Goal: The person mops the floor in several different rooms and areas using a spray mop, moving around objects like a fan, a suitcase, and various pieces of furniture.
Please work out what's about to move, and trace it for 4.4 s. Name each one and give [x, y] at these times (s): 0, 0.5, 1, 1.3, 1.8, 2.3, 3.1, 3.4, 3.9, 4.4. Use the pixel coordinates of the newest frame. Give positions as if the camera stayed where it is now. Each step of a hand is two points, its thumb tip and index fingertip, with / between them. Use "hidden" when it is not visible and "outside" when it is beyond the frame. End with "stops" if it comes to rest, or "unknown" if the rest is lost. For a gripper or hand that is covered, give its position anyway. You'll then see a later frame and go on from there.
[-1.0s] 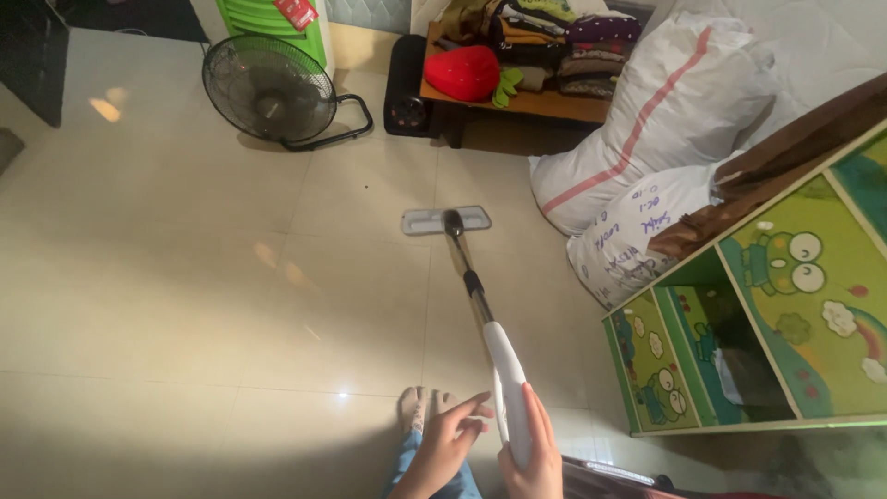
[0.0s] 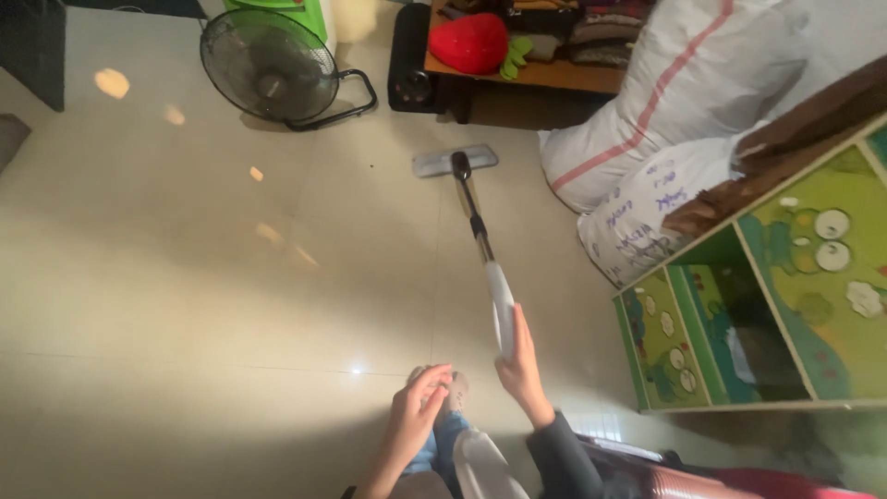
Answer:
spray mop with white handle and flat gray head: [480, 230] [487, 302] [482, 314] [445, 281] [424, 269] [449, 199] [409, 273] [429, 290] [458, 233] [461, 160]
left hand: [443, 389]/[447, 366] [525, 474]/[518, 464] [509, 473]/[499, 437] [422, 426]/[419, 391] [380, 422]/[362, 372] [427, 314]/[414, 271] [327, 430]/[300, 374] [386, 446]/[370, 390] [444, 368]/[449, 316] [439, 253]/[446, 213]
right hand: [508, 359]/[517, 306] [504, 490]/[547, 419] [485, 491]/[548, 419] [481, 471]/[508, 404] [505, 406]/[511, 365] [512, 369]/[515, 337] [514, 376]/[512, 343] [495, 393]/[492, 359] [521, 367]/[519, 338] [523, 344]/[521, 317]

